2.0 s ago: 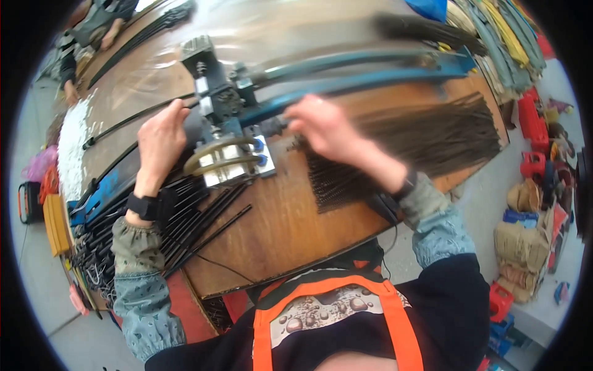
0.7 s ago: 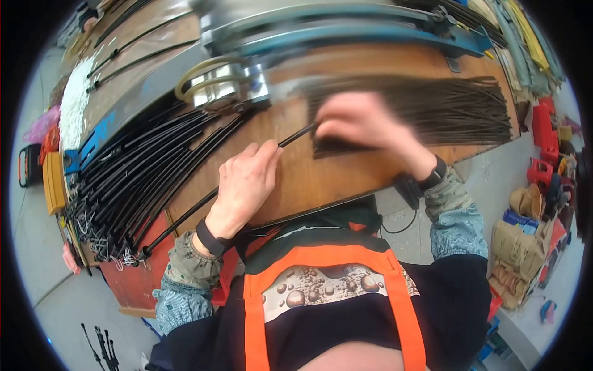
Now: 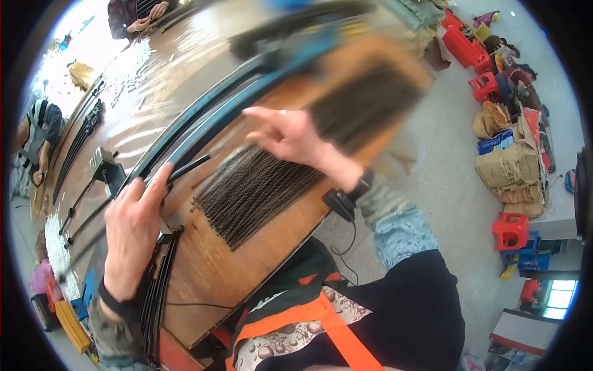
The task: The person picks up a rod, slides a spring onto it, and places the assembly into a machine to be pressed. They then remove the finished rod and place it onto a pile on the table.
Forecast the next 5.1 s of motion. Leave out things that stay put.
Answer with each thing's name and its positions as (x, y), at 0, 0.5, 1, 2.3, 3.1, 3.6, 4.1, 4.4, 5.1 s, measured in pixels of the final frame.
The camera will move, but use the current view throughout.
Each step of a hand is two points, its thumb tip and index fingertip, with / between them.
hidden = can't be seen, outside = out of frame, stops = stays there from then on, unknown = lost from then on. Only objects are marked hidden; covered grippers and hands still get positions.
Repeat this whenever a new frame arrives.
black rod with end fitting: (132, 202) (152, 181) (132, 227) (87, 306) (94, 267) (93, 257) (95, 257) (97, 254) (79, 247)
long coil spring: (269, 130) (279, 119) (224, 166) (64, 229) hidden hidden hidden hidden hidden
left hand: (155, 202)/(167, 168) (186, 170)/(193, 150) (148, 210)/(156, 183) (86, 301)/(77, 294) (112, 225)/(109, 219) (115, 209)/(114, 210) (116, 209)/(115, 212) (116, 208)/(115, 211) (98, 223)/(93, 221)
right hand: (256, 135)/(253, 107) (253, 118)/(255, 89) (217, 169)/(208, 150) (107, 195)/(106, 191) (197, 105)/(195, 103) (205, 96)/(210, 92) (200, 124)/(186, 119) (198, 175)/(184, 166) (223, 193)/(227, 174)

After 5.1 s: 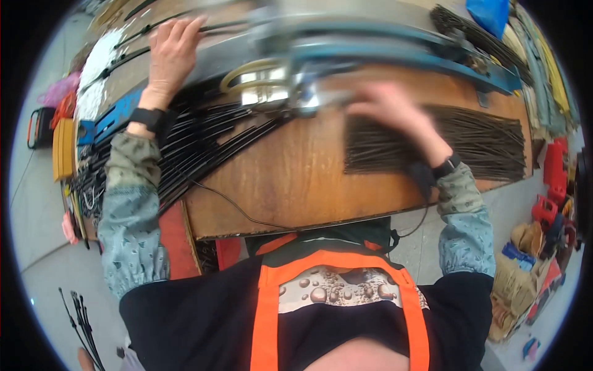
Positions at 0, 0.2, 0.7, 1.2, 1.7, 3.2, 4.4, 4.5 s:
black rod with end fitting: (153, 48) (177, 45) stops
black rod with end fitting: hidden (210, 171) (254, 176) (266, 152) (276, 130) (338, 46) (229, 85) (228, 84)
long coil spring: hidden hidden (416, 134) (417, 112) (421, 104) (443, 94) (363, 89) (367, 84)
left hand: (208, 34)/(205, 28) (250, 128)/(244, 122) (300, 161)/(293, 160) (312, 148)/(301, 153) (327, 132)/(317, 131) (359, 61)/(373, 54) (260, 93)/(280, 70) (263, 93)/(283, 70)
right hand: (353, 108)/(366, 98) (347, 110)/(358, 104) (352, 140)/(354, 130) (355, 145)/(349, 124) (373, 139)/(366, 103) (437, 83)/(444, 74) (383, 93)/(386, 84) (382, 92)/(385, 82)

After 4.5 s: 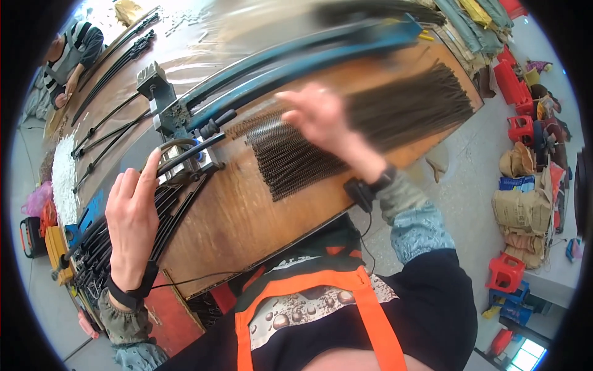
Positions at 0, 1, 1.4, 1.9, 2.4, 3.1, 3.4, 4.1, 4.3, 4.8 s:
black rod with end fitting: (135, 188) (85, 219) (86, 216) (85, 216) (109, 174) (107, 175) (109, 172) (95, 161) (109, 152) (109, 152)
black rod with end fitting: hidden hidden hidden hidden hidden hidden hidden hidden (164, 238) (201, 241)
long coil spring: (250, 123) (79, 124) (86, 123) (94, 124) hidden hidden hidden hidden hidden hidden
left hand: (166, 180)/(170, 155) (78, 212)/(72, 202) (82, 208)/(76, 197) (86, 204)/(81, 192) (146, 132)/(143, 130) (147, 129)/(144, 130) (147, 128)/(145, 130) (124, 134)/(120, 131) (174, 185)/(166, 182) (234, 212)/(228, 214)
right hand: (274, 121)/(272, 109) (146, 116)/(144, 111) (137, 111)/(136, 107) (176, 87)/(174, 88) (274, 48)/(278, 45) (268, 63)/(256, 52) (251, 113)/(240, 100) (267, 124)/(269, 113) (272, 128)/(277, 117) (265, 174)/(265, 165)

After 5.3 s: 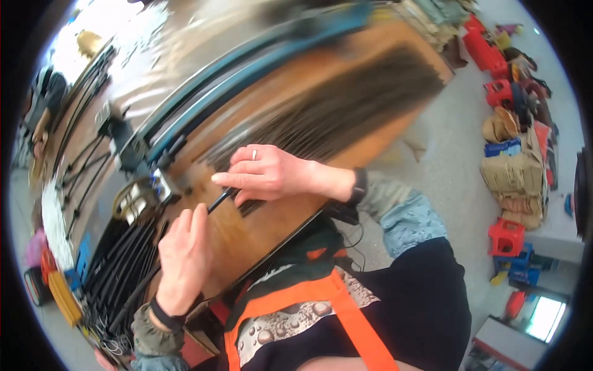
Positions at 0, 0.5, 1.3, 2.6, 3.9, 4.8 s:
black rod with end fitting: (173, 250) (139, 160) (117, 200) (79, 253) (92, 210) (94, 209)
long coil spring: (301, 141) (295, 98) (224, 130) (56, 169) hidden hidden
left hand: (204, 220)/(205, 210) (171, 145)/(184, 123) (138, 192)/(137, 171) (73, 262)/(67, 255) (117, 163)/(114, 171) (119, 160)/(117, 163)
right hand: (239, 185)/(224, 172) (263, 98)/(263, 71) (240, 122)/(240, 115) (119, 153)/(118, 147) (234, 54)/(239, 51) (218, 132)/(205, 123)

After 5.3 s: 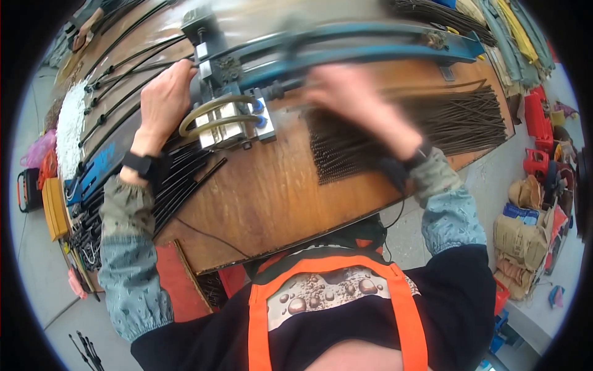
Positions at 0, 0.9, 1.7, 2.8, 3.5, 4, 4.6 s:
black rod with end fitting: (178, 206) (187, 227) (245, 159) (266, 45) (217, 83) (109, 100) (80, 166)
long coil spring: hidden (364, 121) (387, 113) (371, 73) (346, 65) (260, 18) hidden
left hand: (185, 73)/(181, 74) (239, 185)/(231, 189) (289, 145)/(275, 150) (288, 52)/(316, 39) (240, 81)/(272, 55) (143, 83)/(153, 57) (84, 148)/(77, 131)
right hand: (306, 94)/(313, 82) (308, 139)/(305, 133) (318, 138)/(314, 111) (357, 62)/(363, 40) (331, 73)/(333, 57) (336, 52)/(336, 43) (192, 52)/(191, 49)

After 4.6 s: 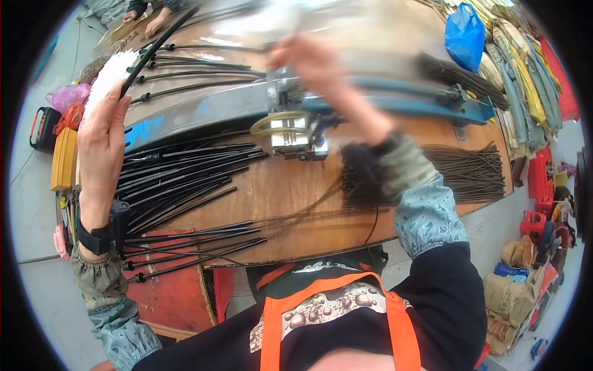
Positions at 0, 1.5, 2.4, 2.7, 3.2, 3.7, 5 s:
black rod with end fitting: (109, 116) (159, 106) (183, 98) (188, 85) (140, 86) stops
black rod with end fitting: hidden hidden hidden hidden (176, 186) (187, 214) (251, 159)
long coil spring: hidden hidden hidden hidden (404, 182) (395, 178) (392, 162)
left hand: (123, 99)/(123, 77) (248, 80)/(237, 81) (247, 83)/(241, 85) (242, 70)/(240, 69) (204, 160)/(200, 153) (244, 184)/(234, 180) (265, 169)/(293, 153)
right hand: (272, 56)/(270, 53) (382, 75)/(386, 77) (347, 127)/(348, 114) (354, 150)/(355, 137) (348, 178)/(346, 170) (328, 173)/(326, 164) (381, 142)/(384, 138)

